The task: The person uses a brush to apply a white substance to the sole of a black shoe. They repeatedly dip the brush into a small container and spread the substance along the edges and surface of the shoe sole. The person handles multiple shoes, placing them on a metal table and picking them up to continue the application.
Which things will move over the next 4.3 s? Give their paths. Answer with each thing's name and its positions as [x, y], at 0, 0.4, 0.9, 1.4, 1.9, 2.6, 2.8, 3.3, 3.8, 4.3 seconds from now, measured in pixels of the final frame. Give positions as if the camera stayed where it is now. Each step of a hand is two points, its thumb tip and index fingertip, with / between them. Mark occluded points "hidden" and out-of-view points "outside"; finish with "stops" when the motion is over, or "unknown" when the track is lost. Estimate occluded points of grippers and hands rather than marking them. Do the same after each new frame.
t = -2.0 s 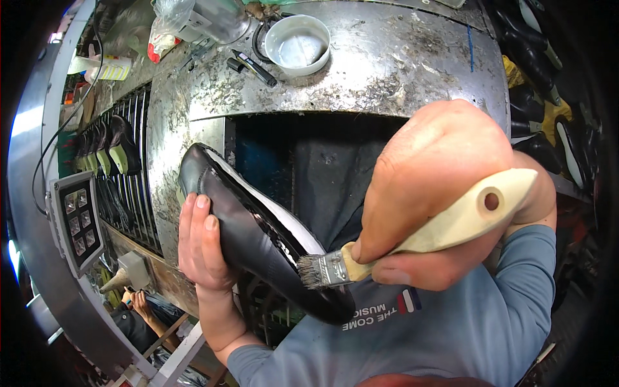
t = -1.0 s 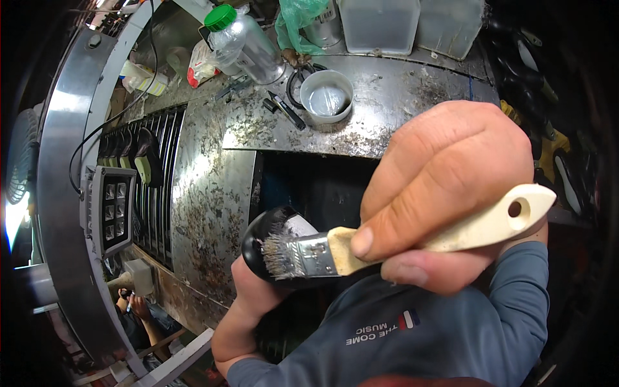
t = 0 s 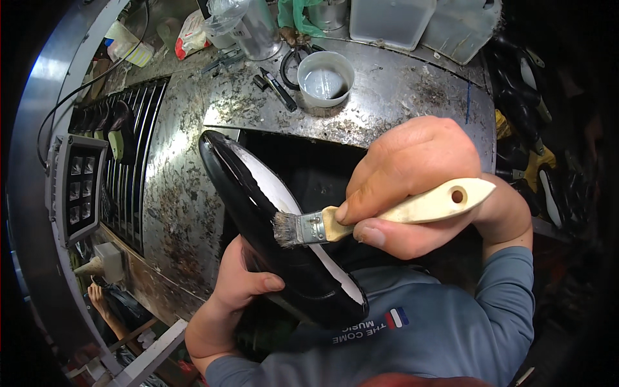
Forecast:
wooden-handled brush: [382, 213] [385, 245] [349, 68] [343, 74] [367, 199] [417, 262] [419, 266] [405, 266] [309, 223] [302, 221]
black shoe with white sole: [280, 230] [279, 232] [276, 239] [269, 237] [273, 239] [271, 244] [275, 248] [286, 246] [268, 300] [287, 291]
left hand: [283, 285]/[288, 224] [253, 261]/[278, 221] [236, 253]/[264, 223] [229, 249]/[255, 221] [236, 254]/[260, 219] [210, 244]/[245, 217] [222, 234]/[259, 212] [260, 217]/[306, 194] [305, 213]/[339, 193] [296, 213]/[329, 193]
right hand: [362, 229]/[355, 213] [367, 261]/[362, 250] [337, 78]/[347, 71] [333, 79]/[340, 71] [337, 220]/[329, 200] [368, 283]/[365, 274] [373, 283]/[364, 278] [368, 279]/[360, 274] [281, 248]/[274, 245] [292, 250]/[288, 247]

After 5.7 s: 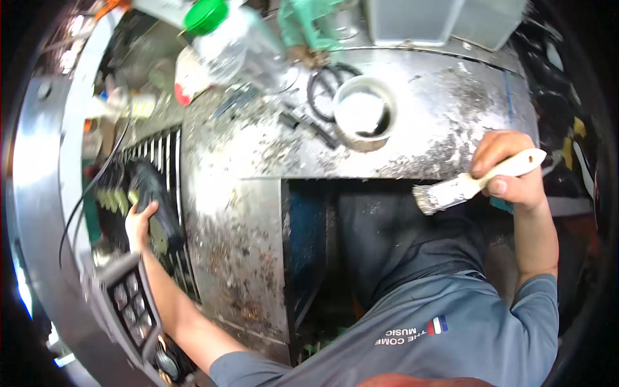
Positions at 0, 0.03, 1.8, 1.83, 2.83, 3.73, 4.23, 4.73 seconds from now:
wooden-handled brush: [476, 182] [475, 178] [489, 172] [487, 172] [489, 174] [495, 183] [505, 186] [505, 178]
small white plastic cup: [365, 111] [365, 111] [197, 142] [193, 138] [192, 112] [252, 113] [233, 123] [251, 122]
clear bottle with green cap: [240, 48] [240, 48] [240, 48] [240, 48] [240, 48] [240, 48] [240, 48] [253, 36]
left hand: [155, 205]/[142, 201] [156, 202]/[143, 198] [215, 147]/[168, 143] [208, 142]/[163, 141] [199, 123]/[160, 131] [259, 116]/[206, 109] [243, 126]/[190, 115] [257, 39]/[224, 33]
right hand: [490, 191]/[477, 170] [487, 188]/[475, 167] [474, 186]/[483, 175] [473, 186]/[482, 176] [472, 190]/[483, 180] [480, 200]/[491, 191] [489, 201]/[501, 191] [490, 192]/[502, 182]

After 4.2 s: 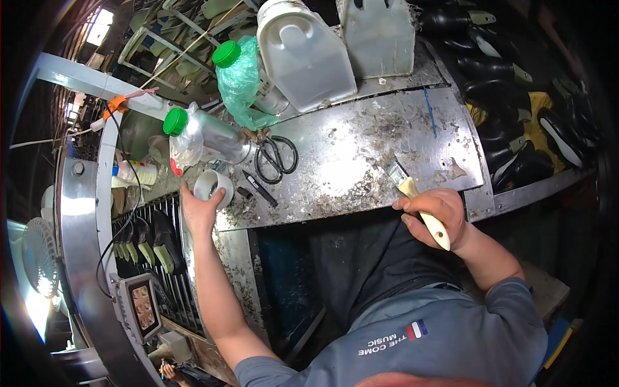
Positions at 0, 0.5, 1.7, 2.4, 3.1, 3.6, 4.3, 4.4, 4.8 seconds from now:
wooden-handled brush: [417, 201] [418, 194] [415, 187] [386, 128] outside [268, 20] [344, 165] [350, 175] [389, 173]
small white plastic cup: [213, 189] [223, 188] [223, 188] [224, 142] stops
clear bottle with green cap: [206, 136] [206, 134] [204, 100] stops
white plastic glue dispenser: [305, 58] [305, 58] [305, 58] [305, 58] [311, 65] [302, 77] [342, 93] [339, 93] [335, 101]
white long-necked dispenser lid: hidden hidden hidden outside outside outside [316, 77] [312, 89] [318, 138]
left hand: [221, 191]/[183, 184] [217, 127]/[195, 123] [218, 160]/[181, 153] [232, 135]/[200, 131] [287, 75]/[244, 50] [299, 84]/[257, 70] [264, 92]/[246, 72] [279, 85]/[257, 55] [313, 118]/[305, 68]
right hand: [406, 218]/[409, 207] [408, 210]/[411, 199] [406, 203]/[406, 192] [385, 156]/[376, 134] [279, 16]/[256, 5] [277, 41]/[262, 32] [348, 185]/[344, 187] [354, 194]/[350, 197] [362, 205]/[376, 189]

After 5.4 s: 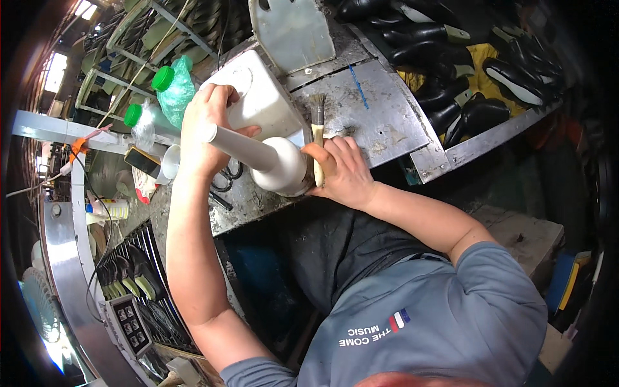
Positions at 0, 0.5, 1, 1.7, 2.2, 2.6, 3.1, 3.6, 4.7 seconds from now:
wooden-handled brush: [318, 140] [303, 106] [247, 121] [180, 42] [170, 1] [405, 41] [436, 36] [553, 112] [299, 155]
white plastic glue dispenser: [261, 111] [251, 106] [241, 102] [261, 128] stops
white long-necked dispenser lid: [266, 159] [266, 158] [260, 165] [196, 95] [208, 67] [212, 83] stops
black shoe with white sole: hidden hidden hidden hidden hidden hidden hidden [467, 97] [295, 300]
left hand: [248, 132]/[230, 94] [250, 133]/[234, 100] [247, 120]/[239, 99] [197, 135]/[185, 124] [241, 138]/[213, 125] [217, 188]/[208, 180] [305, 254]/[306, 251] [377, 255]/[328, 217] [308, 334]/[298, 279]
right hand: [310, 190]/[304, 149] [278, 178]/[284, 111] [229, 153]/[229, 121] [123, 28]/[128, 14] [159, 51]/[171, 1] [390, 66]/[388, 38] [442, 55]/[431, 33] [502, 72]/[543, 47] [293, 160]/[293, 150]

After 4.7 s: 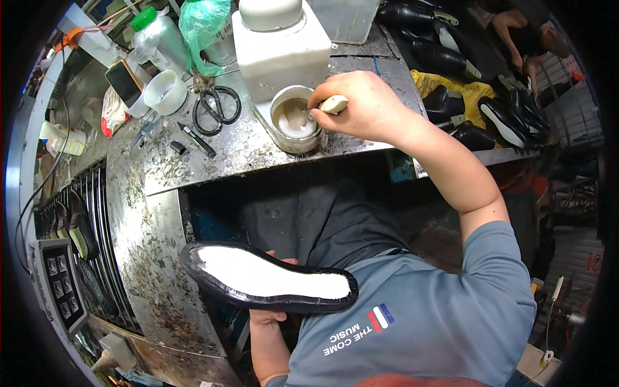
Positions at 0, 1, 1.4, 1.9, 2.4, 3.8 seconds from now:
wooden-handled brush: [323, 109] [341, 153] [323, 194] [340, 216] [388, 242] [342, 178]
black shoe with white sole: [269, 277] [268, 285] [266, 284] [258, 282] [252, 274] [249, 259]
left hand: [283, 319]/[272, 254] [245, 291]/[244, 292] [255, 321]/[251, 306] [242, 305]/[241, 297] [224, 268]/[208, 259] [306, 318]/[266, 256]
right hand: [316, 112]/[318, 103] [334, 169]/[323, 151] [303, 214]/[297, 196] [324, 241]/[318, 231] [359, 270]/[353, 257] [306, 206]/[293, 191]

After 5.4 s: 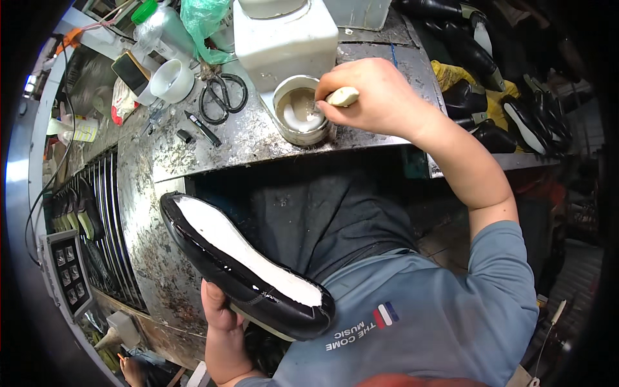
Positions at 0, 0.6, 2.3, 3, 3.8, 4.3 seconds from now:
wooden-handled brush: [331, 102] [346, 104] [344, 279] [232, 266] [421, 202] [449, 143]
black shoe with white sole: [247, 265] [242, 267] [253, 278] [268, 330] [222, 294] [106, 238]
left hand: [200, 287]/[225, 253] [189, 282]/[217, 250] [240, 243]/[275, 217] [309, 255]/[354, 260] [194, 309]/[209, 278] [106, 242]/[100, 239]
right hand: [324, 103]/[325, 93] [327, 107]/[329, 94] [293, 317]/[279, 308] [281, 351]/[266, 338] [446, 213]/[410, 188] [471, 142]/[452, 124]

